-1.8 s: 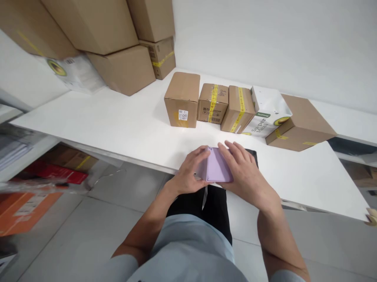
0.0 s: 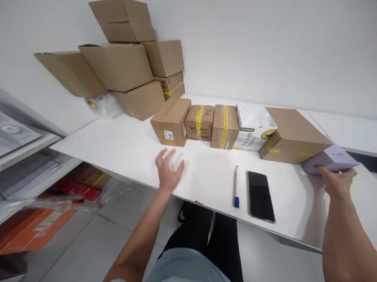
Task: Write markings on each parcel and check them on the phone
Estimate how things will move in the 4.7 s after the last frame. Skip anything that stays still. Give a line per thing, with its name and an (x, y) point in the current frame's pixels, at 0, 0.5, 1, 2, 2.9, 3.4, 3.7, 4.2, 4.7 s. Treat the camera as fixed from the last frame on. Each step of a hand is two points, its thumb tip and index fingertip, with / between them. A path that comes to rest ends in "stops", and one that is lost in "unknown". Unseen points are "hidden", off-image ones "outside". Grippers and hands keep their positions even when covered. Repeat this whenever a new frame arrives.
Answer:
white marker with blue cap: (237, 186) (237, 186) (237, 186) (245, 177) (265, 197) (268, 202) (271, 202) (300, 203) (281, 211)
cardboard box with wide yellow tape: (171, 121) (171, 117) (158, 140) (219, 174) (228, 170) (228, 171) (230, 167) (234, 164) (239, 166)
left hand: (181, 160)/(174, 150) (183, 132)/(162, 117) (162, 165)/(138, 147) (222, 214)/(202, 189) (216, 198)/(202, 180) (212, 196)/(207, 183) (204, 193)/(212, 193) (201, 185)/(201, 176) (217, 211)/(212, 179)
right hand: (309, 166)/(342, 166) (304, 158)/(332, 157) (317, 185)/(327, 181) (239, 196)/(243, 187) (263, 213)/(265, 200) (258, 207)/(265, 205) (262, 209)/(269, 207) (298, 207)/(292, 197) (258, 211)/(269, 199)

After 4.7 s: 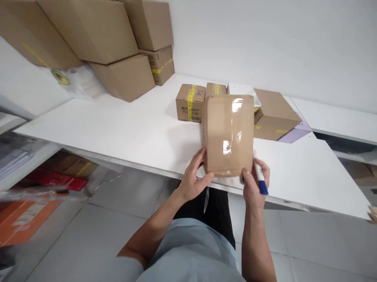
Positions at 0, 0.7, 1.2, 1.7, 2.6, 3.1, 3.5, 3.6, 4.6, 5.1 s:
white marker with blue cap: (260, 175) (247, 179) (237, 180) (234, 179) (260, 153) (255, 148) (247, 147) (247, 150) (244, 171) (288, 190)
cardboard box with wide yellow tape: (229, 136) (221, 142) (215, 140) (213, 141) (212, 164) (211, 162) (212, 158) (206, 152) (209, 145) (209, 145)
left hand: (211, 172)/(206, 148) (199, 163)/(192, 136) (200, 170)/(192, 154) (201, 173)/(189, 154) (188, 189)/(162, 151) (189, 186)/(181, 157) (204, 189)/(193, 163) (205, 185)/(200, 166) (218, 180)/(222, 170) (220, 176)/(221, 173)
right hand: (244, 170)/(252, 161) (234, 176)/(241, 166) (225, 177)/(232, 167) (224, 177)/(229, 167) (247, 155)/(259, 148) (242, 150)/(250, 143) (239, 150)/(243, 145) unknown

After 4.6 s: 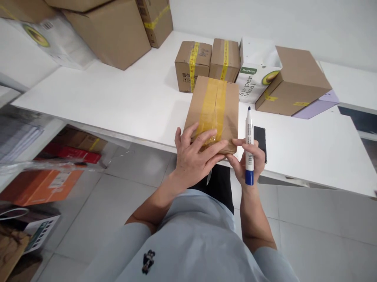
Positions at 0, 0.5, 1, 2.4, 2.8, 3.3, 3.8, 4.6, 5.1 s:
black smartphone: (260, 141) (260, 141) (260, 141) (260, 141) (260, 141) (260, 141) (260, 141) (260, 142) (263, 163)
white marker with blue cap: (249, 147) (290, 165) (298, 167) (294, 155) (301, 161) (240, 139) (238, 139) (235, 140) (235, 140)
cardboard box with wide yellow tape: (213, 115) (212, 116) (212, 115) (212, 114) (212, 114) (211, 112) (209, 111) stops
left hand: (221, 154)/(226, 143) (223, 150)/(225, 147) (225, 149)/(227, 147) (225, 149)/(225, 145) (225, 149)/(225, 145) (225, 149)/(224, 145) (225, 144)/(223, 139) (225, 142)/(225, 137) (226, 139)/(226, 133)
right hand: (226, 157)/(238, 148) (287, 161)/(282, 152) (283, 156)/(285, 157) (258, 147)/(252, 144) (279, 151)/(265, 150) (241, 128)/(239, 123) (239, 135)/(238, 124) (251, 146)/(265, 147) (234, 176)/(254, 154)

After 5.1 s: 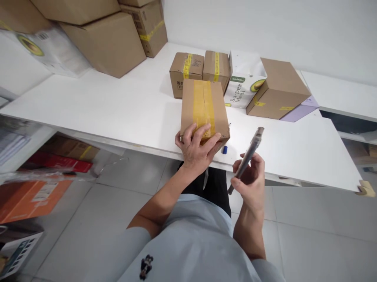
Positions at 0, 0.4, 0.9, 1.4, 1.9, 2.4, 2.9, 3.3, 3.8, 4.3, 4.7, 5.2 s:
black smartphone: (247, 159) (236, 156) (232, 154) (231, 151) (230, 151) (254, 144) (247, 144) (294, 167) stops
cardboard box with wide yellow tape: (204, 114) (203, 116) (205, 115) (205, 115) (204, 115) (204, 115) (203, 112) (206, 115) (343, 131) (365, 162) (354, 147) (342, 111)
left hand: (220, 142)/(219, 136) (218, 142)/(219, 136) (210, 144)/(205, 129) (208, 144)/(199, 128) (208, 144)/(200, 129) (207, 145)/(201, 129) (206, 143)/(203, 129) (185, 143)/(176, 125) (259, 173)/(267, 142) (297, 186)/(314, 166) (273, 184)/(292, 173) (211, 147)/(215, 143)
right hand: (228, 177)/(246, 155) (216, 172)/(240, 151) (215, 168)/(241, 148) (214, 166)/(241, 146) (213, 165)/(240, 147) (237, 152)/(261, 144) (240, 148)/(254, 145) (214, 151)/(226, 132) (281, 176)/(301, 165) (310, 180)/outside (316, 162)/outside (315, 124)/(364, 121)

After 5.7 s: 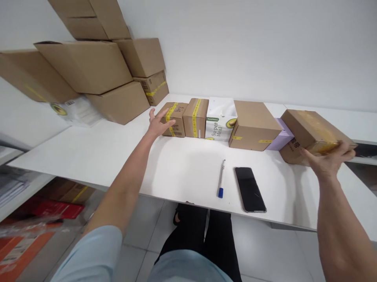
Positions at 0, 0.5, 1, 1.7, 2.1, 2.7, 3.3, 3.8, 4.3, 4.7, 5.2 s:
white marker with blue cap: (221, 179) (221, 179) (221, 179) (272, 198) (270, 204) (284, 210) (276, 215) (299, 228) (325, 247) (288, 222) (289, 238)
small cardboard box with yellow tape and handwriting: (173, 119) (171, 121) (157, 142) (209, 176) (229, 177) (243, 182) (237, 178) (242, 188) (238, 193) (234, 182) (247, 192)
left hand: (174, 123)/(165, 113) (180, 124)/(165, 116) (165, 157)/(153, 144) (217, 214)/(206, 200) (230, 214)/(220, 198) (230, 207)/(224, 194) (226, 205)/(215, 191) (224, 209)/(207, 191) (211, 199)/(200, 190) (212, 197)/(201, 194) (218, 201)/(215, 210)
right hand: (296, 148)/(336, 141) (294, 150)/(332, 139) (296, 182)/(294, 178) (268, 195)/(266, 191) (267, 201)/(262, 186) (274, 200)/(275, 194) (271, 198)/(264, 191) (286, 222)/(288, 208) (307, 239)/(305, 219) (279, 219)/(277, 202) (276, 242)/(277, 221)

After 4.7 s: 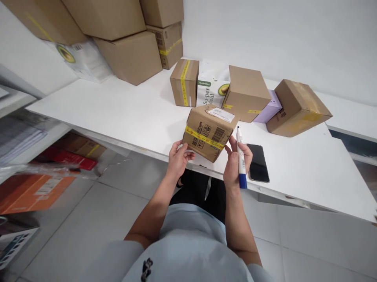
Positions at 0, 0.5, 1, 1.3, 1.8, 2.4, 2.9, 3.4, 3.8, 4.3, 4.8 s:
white marker with blue cap: (241, 157) (234, 160) (233, 141) (248, 145) (277, 157) (251, 158) (229, 157) (264, 140) (262, 137) (254, 136) (262, 138)
small cardboard box with yellow tape and handwriting: (210, 132) (217, 139) (205, 135) (209, 134) (210, 130) (205, 128) stops
left hand: (190, 142)/(184, 144) (195, 147)/(194, 156) (197, 158)/(193, 167) (197, 150)/(199, 139) (212, 146)/(212, 141) (207, 144)/(208, 142) (210, 145)/(211, 141) (209, 146)/(213, 141) stops
right hand: (234, 153)/(237, 145) (222, 158)/(225, 145) (224, 138)/(224, 127) (239, 139)/(243, 132) (276, 149)/(263, 144) (227, 144)/(233, 140) (219, 142)/(218, 137) (238, 130)/(238, 128) (224, 134)/(224, 136) (219, 133)/(220, 137) (226, 134)/(227, 137)

